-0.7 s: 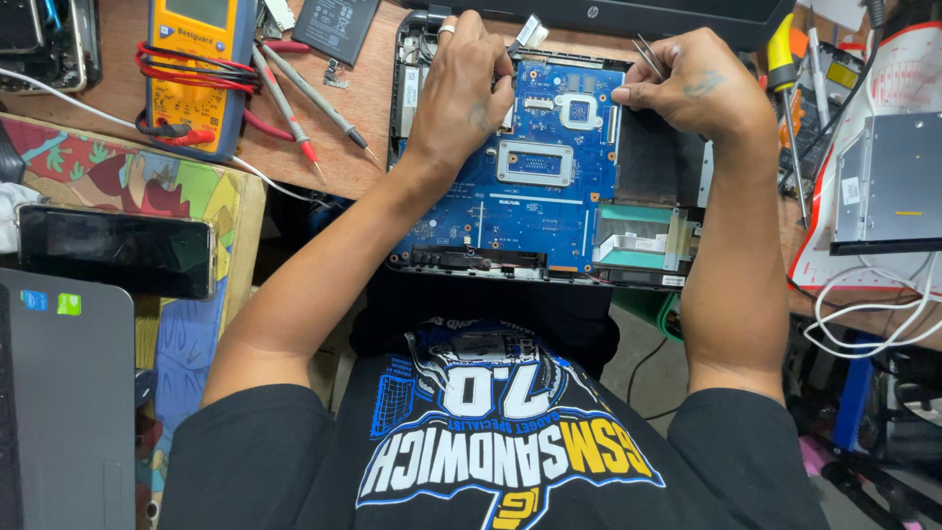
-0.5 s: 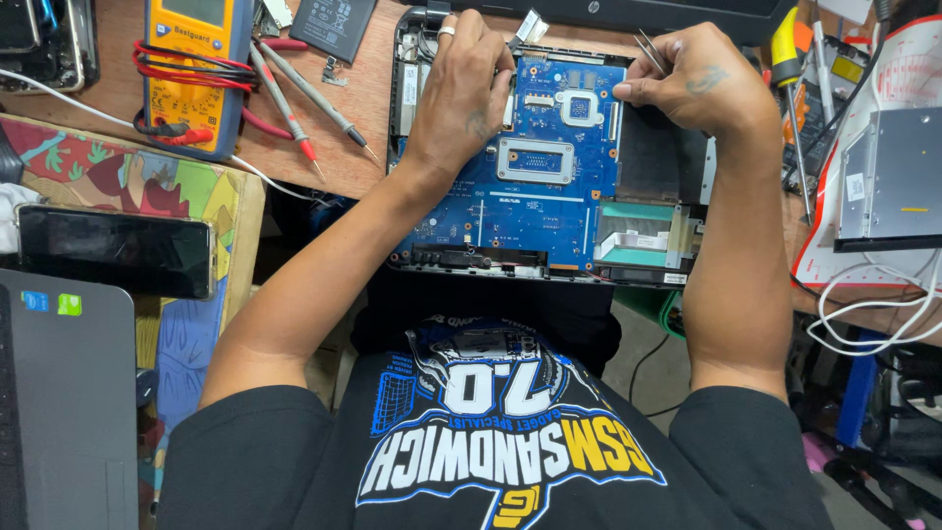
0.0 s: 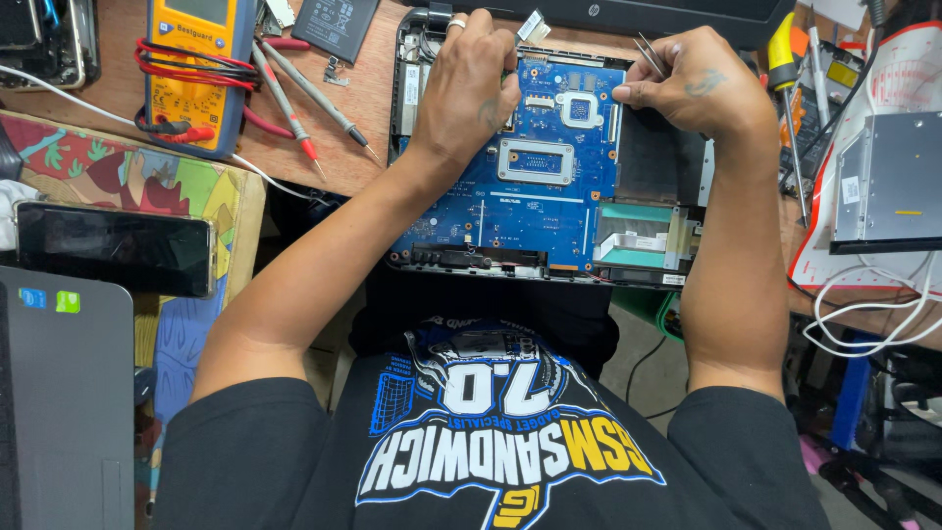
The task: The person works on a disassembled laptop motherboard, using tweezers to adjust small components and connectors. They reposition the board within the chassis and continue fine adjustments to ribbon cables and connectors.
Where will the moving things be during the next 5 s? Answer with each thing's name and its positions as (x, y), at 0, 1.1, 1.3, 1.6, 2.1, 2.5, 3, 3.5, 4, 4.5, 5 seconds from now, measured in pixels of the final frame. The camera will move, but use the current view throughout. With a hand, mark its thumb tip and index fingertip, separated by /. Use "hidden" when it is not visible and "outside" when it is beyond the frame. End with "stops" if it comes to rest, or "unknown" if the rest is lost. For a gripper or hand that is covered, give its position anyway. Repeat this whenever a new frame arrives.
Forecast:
metal tweezers: (652, 57) (651, 53) (650, 55) (650, 54) (646, 57) (651, 62) (704, 86) (700, 89) (711, 85) (685, 77) (622, 46)
laptop cable with white tag: (530, 32) (535, 44) (530, 43) (529, 42) (519, 36) (522, 39) (605, 59) (638, 57) (648, 59) (622, 43) (558, 24)
blue laptop motherboard: (528, 168) (527, 167) (526, 167) (524, 166) (522, 169) (523, 173) (579, 186) (612, 186) (619, 188) (601, 176) (558, 159)
left hand: (513, 72)/(501, 71) (506, 76)/(502, 70) (511, 86)/(509, 66) (511, 81)/(509, 69) (502, 44)/(498, 43) (505, 48)/(513, 36) (578, 69)/(592, 56) (617, 57)/(618, 43) (629, 68)/(628, 53) (595, 55)/(597, 45) (528, 65)/(536, 46)
right hand: (618, 94)/(631, 91) (616, 91)/(629, 89) (615, 91)/(631, 89) (616, 91)/(631, 90) (614, 92)/(630, 92) (616, 99)/(632, 97) (670, 88)/(684, 73) (659, 91)/(665, 85) (672, 94)/(677, 88) (643, 80)/(647, 73) (588, 59)/(596, 53)

